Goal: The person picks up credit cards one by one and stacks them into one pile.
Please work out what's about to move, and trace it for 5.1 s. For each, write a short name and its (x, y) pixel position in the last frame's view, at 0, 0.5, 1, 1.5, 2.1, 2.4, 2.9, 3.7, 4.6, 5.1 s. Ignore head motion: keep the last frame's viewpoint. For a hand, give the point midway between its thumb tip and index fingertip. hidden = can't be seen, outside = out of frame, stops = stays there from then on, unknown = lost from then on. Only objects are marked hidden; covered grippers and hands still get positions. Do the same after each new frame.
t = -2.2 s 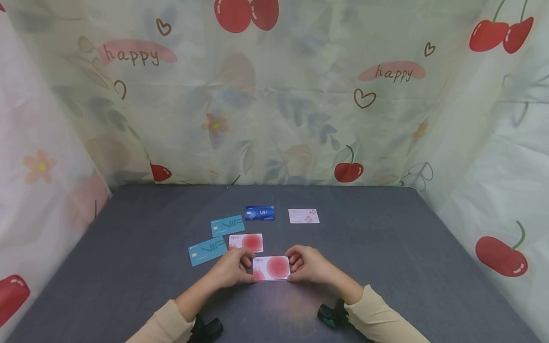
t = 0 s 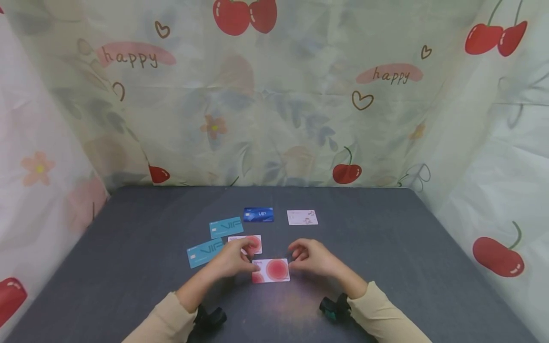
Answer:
left hand: (260, 253) (269, 242) (276, 229) (279, 222) (288, 219) (293, 218) stops
right hand: (289, 255) (298, 242) (305, 233) (312, 225) (315, 218) stops

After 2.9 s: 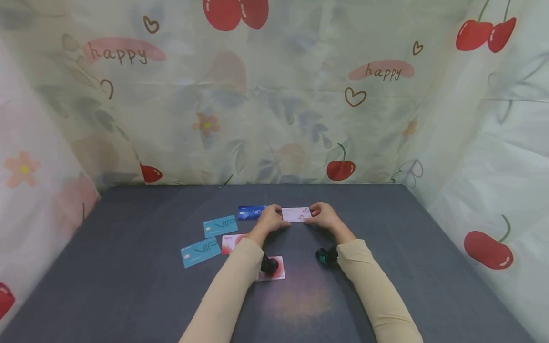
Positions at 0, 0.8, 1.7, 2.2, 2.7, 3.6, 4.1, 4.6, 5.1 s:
pale pink illustrated card: (296, 214) (296, 215) (297, 215) (299, 215) (297, 216) (294, 219) (291, 221) (287, 224) (283, 226)
left hand: (285, 214) (285, 214) (286, 213) (287, 212) (285, 213) (280, 217) (277, 220) (272, 222) (269, 225)
right hand: (307, 213) (306, 213) (307, 213) (309, 213) (309, 215) (305, 216) (303, 218) (299, 220) (296, 223)

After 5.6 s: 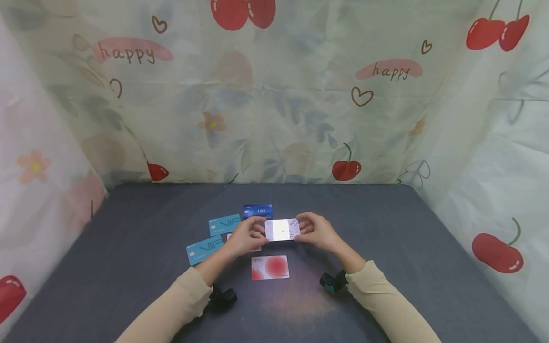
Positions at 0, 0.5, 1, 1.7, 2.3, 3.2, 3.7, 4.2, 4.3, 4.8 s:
pale pink illustrated card: (282, 230) (278, 233) (272, 238) (269, 245) (268, 251) (268, 256) (268, 259) (269, 262) stops
left hand: (268, 228) (263, 232) (257, 236) (255, 243) (253, 248) (253, 254) (253, 256) (254, 259) stops
right hand: (295, 226) (291, 230) (286, 234) (281, 241) (282, 246) (282, 251) (282, 254) (283, 257) stops

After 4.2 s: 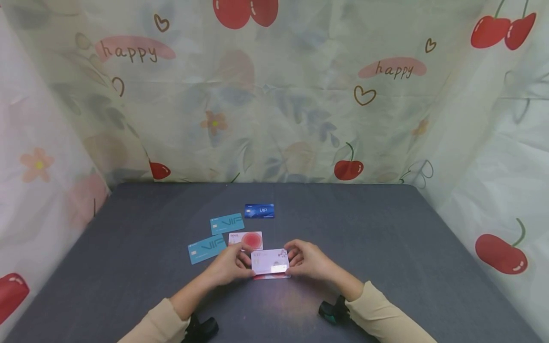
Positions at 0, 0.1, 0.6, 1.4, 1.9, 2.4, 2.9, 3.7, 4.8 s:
left hand: (256, 259) (256, 259) (257, 262) (257, 264) (258, 265) (257, 264) (254, 260) (237, 237) (233, 234)
right hand: (284, 257) (285, 258) (285, 260) (286, 263) (286, 263) (286, 263) (285, 253) (278, 235) (266, 230)

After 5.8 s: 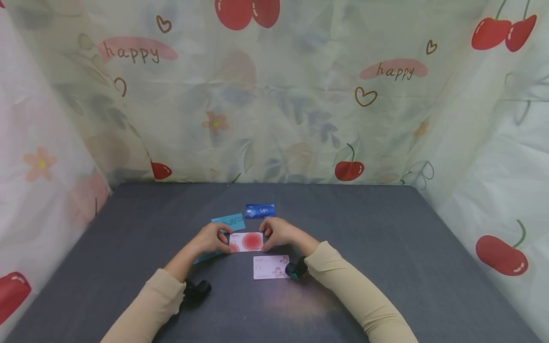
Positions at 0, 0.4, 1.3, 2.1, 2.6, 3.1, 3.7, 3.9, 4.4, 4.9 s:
white card with red circles: (246, 242) (247, 241) (251, 232) (259, 232) (263, 232) (267, 235) (268, 238) (268, 239) (269, 241) (270, 244)
left hand: (234, 239) (234, 239) (238, 229) (246, 229) (249, 229) (251, 232) (253, 235) (254, 236) (254, 239) (255, 240)
right hand: (262, 238) (262, 238) (266, 230) (274, 228) (278, 229) (281, 232) (282, 234) (282, 235) (284, 237) (284, 240)

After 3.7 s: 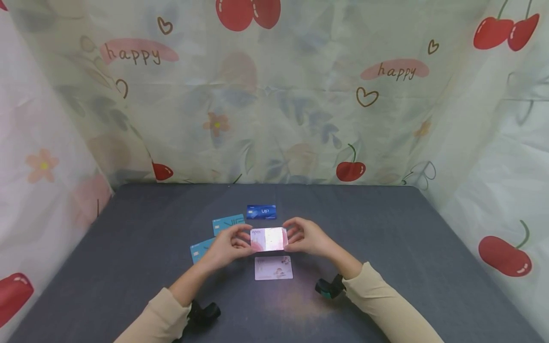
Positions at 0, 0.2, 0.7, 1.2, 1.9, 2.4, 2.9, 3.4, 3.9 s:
white card with red circles: (269, 239) (269, 240) (270, 242) (271, 246) (271, 251) (271, 254) (272, 258) (273, 261) (273, 264)
left hand: (255, 236) (255, 237) (256, 240) (256, 241) (257, 246) (257, 250) (258, 254) (258, 257) (259, 260)
right hand: (284, 235) (284, 236) (285, 238) (286, 241) (286, 246) (286, 249) (287, 253) (287, 256) (288, 259)

